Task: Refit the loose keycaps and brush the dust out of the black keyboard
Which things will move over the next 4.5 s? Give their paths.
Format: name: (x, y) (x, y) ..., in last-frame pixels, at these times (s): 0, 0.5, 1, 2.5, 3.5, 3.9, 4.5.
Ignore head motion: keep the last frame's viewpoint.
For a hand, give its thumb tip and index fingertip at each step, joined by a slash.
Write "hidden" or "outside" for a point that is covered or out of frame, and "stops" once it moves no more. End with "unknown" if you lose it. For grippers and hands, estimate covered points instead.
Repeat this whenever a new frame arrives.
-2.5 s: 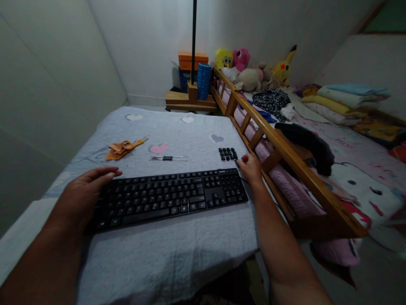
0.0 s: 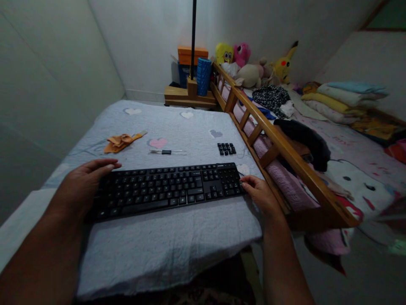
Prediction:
right hand: (242, 184)/(239, 182) (242, 184)/(238, 181) (242, 184)/(238, 182) (242, 184)/(242, 186) (244, 183)/(243, 184) (242, 185)/(242, 183) (243, 163)/(241, 164)

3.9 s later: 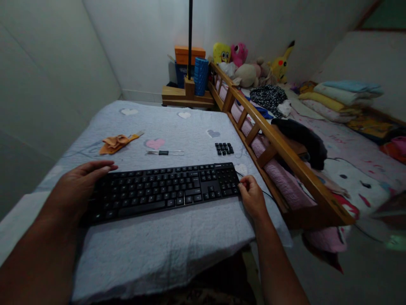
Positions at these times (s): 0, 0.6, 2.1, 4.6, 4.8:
small black keycap: (219, 153) (219, 153) (219, 153) (219, 179) (220, 179)
right hand: (240, 185)/(240, 183) (241, 163)/(239, 164) (221, 154)/(219, 154) (222, 179)/(220, 182) (222, 179)/(220, 183)

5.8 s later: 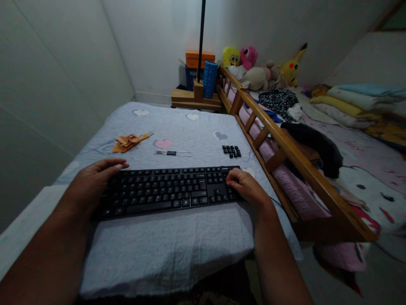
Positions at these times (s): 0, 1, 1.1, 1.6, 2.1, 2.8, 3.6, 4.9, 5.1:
small black keycap: (231, 156) (231, 156) (231, 156) (231, 156) (231, 156) (232, 156) (230, 171) (231, 182) (231, 182)
right hand: (229, 183)/(229, 185) (229, 183)/(228, 183) (230, 183)/(228, 184) (239, 151)/(236, 154) (233, 155)/(229, 154) (234, 158)/(230, 158) (234, 174)/(229, 174) (233, 181)/(232, 185) (233, 182)/(231, 185)

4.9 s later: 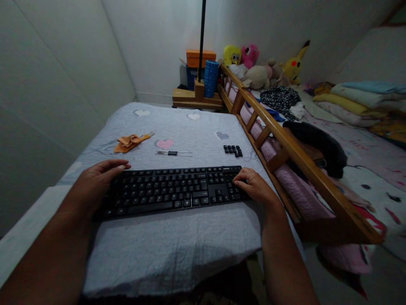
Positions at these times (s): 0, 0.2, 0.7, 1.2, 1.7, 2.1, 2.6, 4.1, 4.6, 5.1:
right hand: (235, 181)/(233, 185) (234, 182)/(232, 185) (234, 182)/(233, 186) (235, 182)/(235, 184) (235, 181)/(234, 184) (235, 182)/(234, 184) (239, 175)/(237, 178) (238, 155)/(236, 153) (238, 158)/(236, 158) (240, 157)/(237, 157)

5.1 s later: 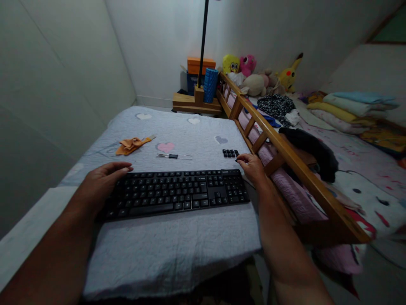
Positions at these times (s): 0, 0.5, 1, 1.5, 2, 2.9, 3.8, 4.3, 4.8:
small black keycap: (237, 160) (238, 178) (237, 183) stops
right hand: (238, 161)/(235, 161) (240, 179)/(237, 179) (239, 184)/(237, 185) (239, 185)/(236, 187) (239, 185)/(237, 187) stops

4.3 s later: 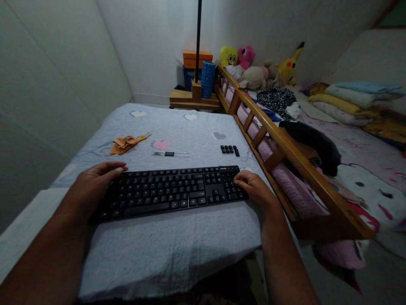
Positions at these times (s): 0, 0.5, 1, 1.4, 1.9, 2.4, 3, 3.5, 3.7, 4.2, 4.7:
small black keycap: (223, 152) (223, 152) (223, 152) (223, 152) (223, 152) (223, 152) (223, 151) (226, 154) (232, 160) (229, 169) (227, 171)
right hand: (235, 181)/(235, 184) (236, 181)/(238, 184) (236, 180)/(238, 179) (239, 181)/(239, 180) (233, 148)/(231, 149) (226, 148)/(225, 149) (224, 153)/(222, 151) (229, 154)/(227, 155) (234, 161)/(233, 161) (231, 172)/(230, 173) (228, 172)/(228, 174)

